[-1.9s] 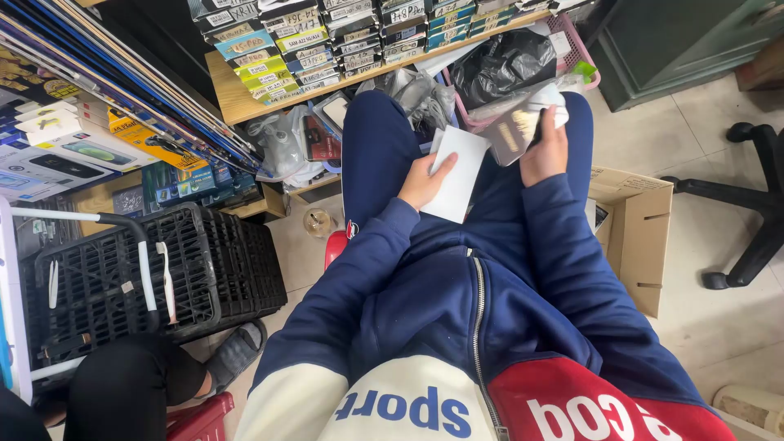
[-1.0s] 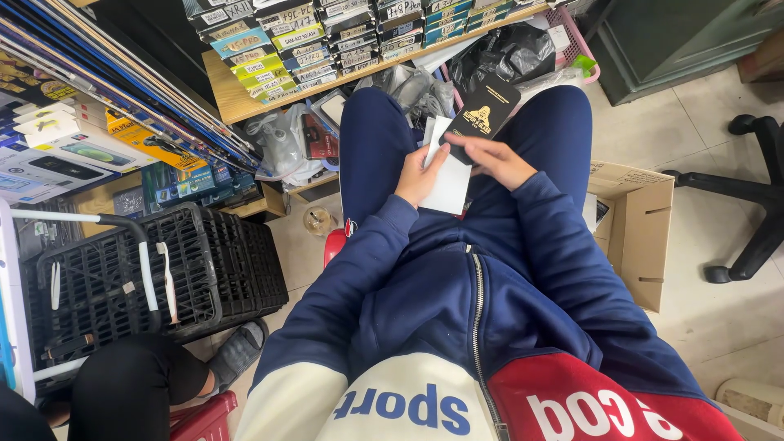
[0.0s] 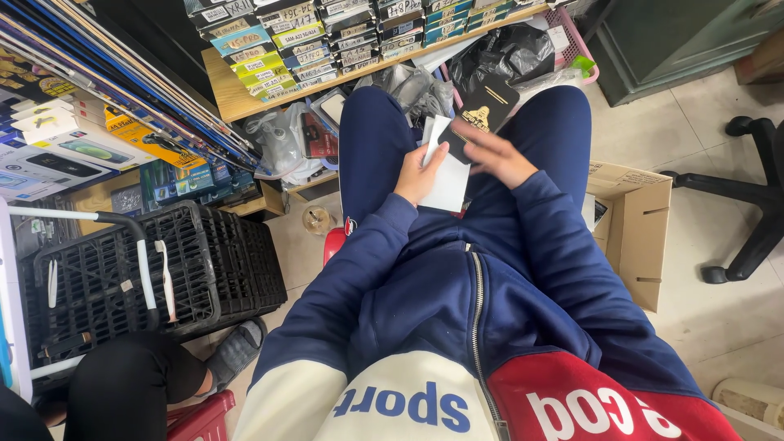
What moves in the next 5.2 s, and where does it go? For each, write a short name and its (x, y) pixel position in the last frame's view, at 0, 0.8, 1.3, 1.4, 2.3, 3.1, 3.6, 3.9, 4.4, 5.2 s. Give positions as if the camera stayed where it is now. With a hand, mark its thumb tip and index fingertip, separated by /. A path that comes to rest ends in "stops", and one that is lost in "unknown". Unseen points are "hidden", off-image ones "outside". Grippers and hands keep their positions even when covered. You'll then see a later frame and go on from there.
black screen protector with gold logo: (479, 118) (472, 113) (455, 108) (455, 104) (471, 113) (483, 123) (481, 120) (483, 123) (478, 116) (468, 110)
left hand: (452, 141)/(451, 159) (445, 137)/(447, 153) (433, 135)/(438, 150) (432, 135)/(436, 149) (444, 140)/(445, 155) (456, 146)/(454, 162) (454, 146)/(452, 163) (457, 146)/(454, 162) (452, 141)/(451, 157) (442, 137)/(444, 153)
right hand: (463, 147)/(458, 124) (472, 132)/(463, 121) (460, 158)/(448, 141) (461, 159)/(448, 151) (461, 144)/(450, 126) (481, 125)/(480, 99) (460, 154)/(448, 137) (496, 114)/(516, 81) (484, 120)/(486, 95) (485, 122)/(477, 111)

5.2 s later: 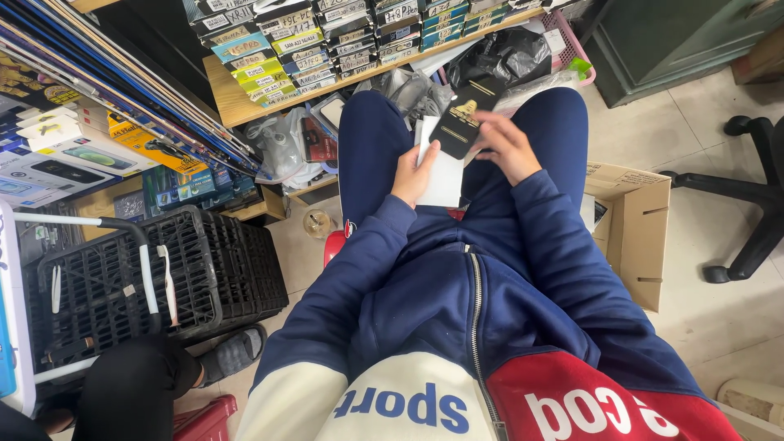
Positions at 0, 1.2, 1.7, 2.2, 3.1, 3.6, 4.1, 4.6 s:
black screen protector with gold logo: (467, 114) (479, 123) (466, 116) (475, 122) (477, 125) (481, 131) (481, 130) (474, 123)
left hand: (440, 140)/(443, 157) (450, 149)/(449, 165) (441, 140)/(443, 159) (450, 143)/(448, 162) (451, 145)/(451, 161) (456, 152)/(455, 165) (454, 148)/(452, 164) (447, 146)/(446, 165)
right hand: (483, 125)/(476, 114) (456, 161)/(443, 141) (455, 155)/(444, 139) (499, 114)/(512, 86) (470, 138)/(467, 113) (494, 116)/(511, 85) (486, 121)/(488, 97) (468, 140)/(460, 124)

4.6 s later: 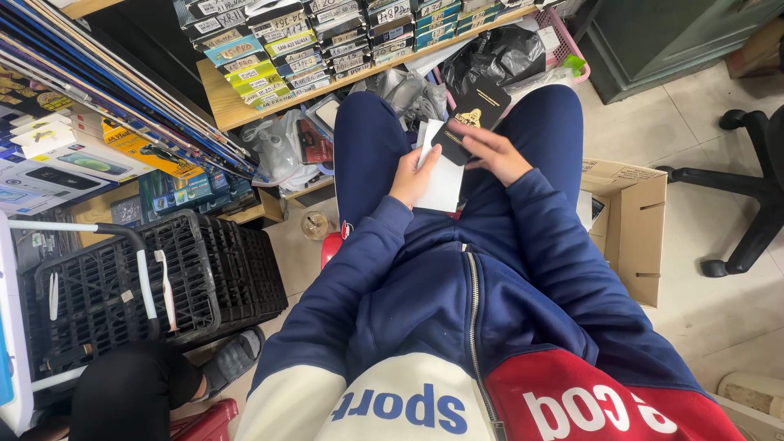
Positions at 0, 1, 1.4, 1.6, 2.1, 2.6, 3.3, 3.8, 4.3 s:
black screen protector with gold logo: (469, 121) (458, 112) (469, 123) (460, 114) (472, 126) (473, 125) (469, 127) (498, 99) (472, 118)
stack of white paper sleeves: (439, 173) (435, 166) (438, 172) (434, 169) (441, 175) (440, 175) (426, 152) (433, 142) (432, 142)
left hand: (442, 145)/(442, 163) (434, 135)/(438, 155) (442, 145)/(444, 161) (433, 141)/(441, 154) (447, 143)/(448, 160) (441, 149)/(449, 151) (449, 141)/(451, 146) (452, 150)/(452, 153) (452, 147)/(454, 153)
right hand: (463, 138)/(455, 122) (468, 133)/(458, 132) (466, 133)/(465, 107) (450, 160)/(438, 150) (473, 126)/(477, 96) (494, 113)/(504, 83) (474, 123)/(471, 117) (508, 104)/(508, 95) (480, 118)/(474, 115)

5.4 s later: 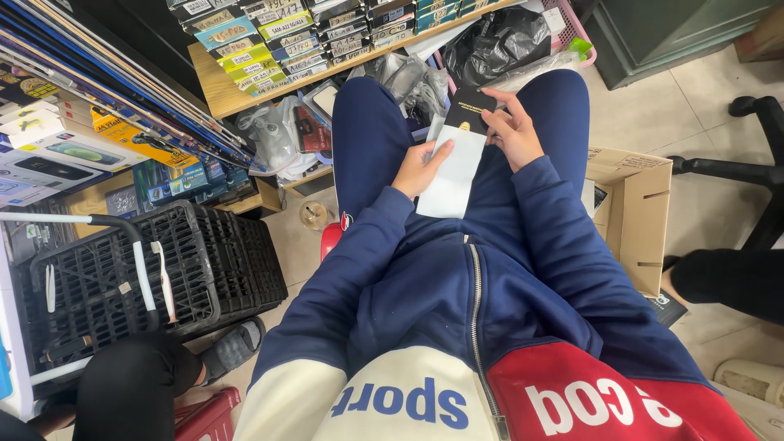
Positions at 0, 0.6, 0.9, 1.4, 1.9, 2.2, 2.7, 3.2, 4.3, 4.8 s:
stack of white paper sleeves: (436, 135) (431, 134) (431, 130) (434, 131) (448, 157) (455, 156) (458, 155) (443, 159) (447, 160) (449, 159)
white paper sleeve: (451, 173) (455, 159) (451, 158) (452, 163) (578, 112) (623, 197) (585, 201) hidden hidden hidden
left hand: (459, 142)/(460, 149) (455, 137)/(455, 140) (449, 135)/(450, 138) (451, 140)/(451, 141) (449, 138)/(462, 143) (465, 140)/(476, 141) (469, 141)/(480, 142) (439, 150)/(453, 133) (459, 148)/(459, 155) (460, 143)/(454, 158)
right hand: (483, 113)/(486, 92) (482, 115)/(475, 106) (472, 124)/(469, 113) (468, 131)/(467, 126) (621, 114)/(634, 97) (627, 206)/(642, 210) (591, 218)/(591, 220) (590, 83)/(593, 75) (469, 126)/(466, 132) (482, 108)/(479, 120)

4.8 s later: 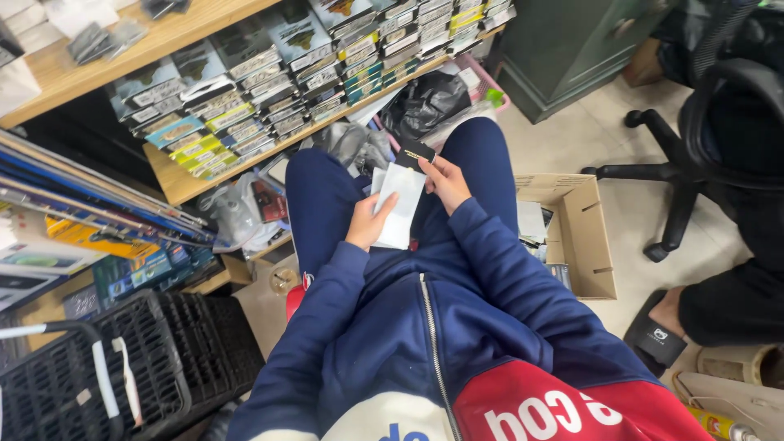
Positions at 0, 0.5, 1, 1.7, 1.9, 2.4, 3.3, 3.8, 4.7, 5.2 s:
black screen protector with gold logo: (414, 158) (437, 147) (408, 171) (404, 169) (408, 172) (410, 173) (401, 168) (394, 164) (406, 174) (408, 175)
left hand: (402, 193)/(401, 206) (399, 194)/(399, 203) (399, 190)/(399, 202) (392, 189)/(394, 202) (398, 191)/(398, 206) (399, 192)/(400, 209) (385, 187)/(389, 202) (379, 184)/(386, 193) (396, 187)/(400, 204) (394, 188)/(398, 205)
right hand: (417, 159)/(418, 170) (445, 145)/(444, 161) (415, 164)/(422, 156) (406, 170)/(400, 151) (410, 169)/(412, 139) (419, 159)/(427, 131) (390, 197)/(380, 179) (398, 183)/(386, 166) (417, 163)/(419, 136) (410, 168)/(405, 146)

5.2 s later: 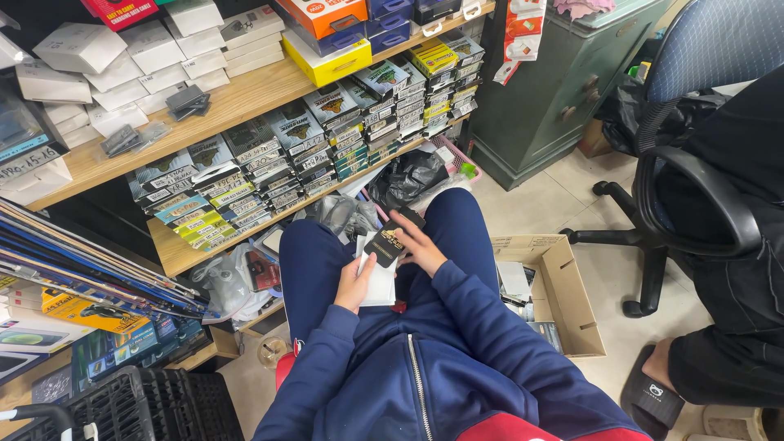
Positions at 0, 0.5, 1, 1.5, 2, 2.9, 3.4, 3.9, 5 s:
black screen protector with gold logo: (393, 238) (394, 235) (393, 236) (388, 231) (382, 229) (388, 230) (395, 231) (398, 229) (417, 211)
left hand: (381, 250)/(385, 265) (378, 247)/(382, 265) (369, 257)/(375, 261) (363, 255)/(370, 264) (365, 250)/(369, 254) (375, 245)/(381, 259) (382, 247)/(388, 260) (380, 247)/(385, 258) (391, 250)/(394, 254)
right hand: (395, 232)/(390, 212) (386, 241)/(375, 232) (380, 249)/(368, 242) (382, 252)/(365, 244) (380, 260)/(368, 249) (397, 231)/(403, 205) (407, 220)/(415, 198) (412, 217)/(422, 199) (424, 214)/(420, 211)

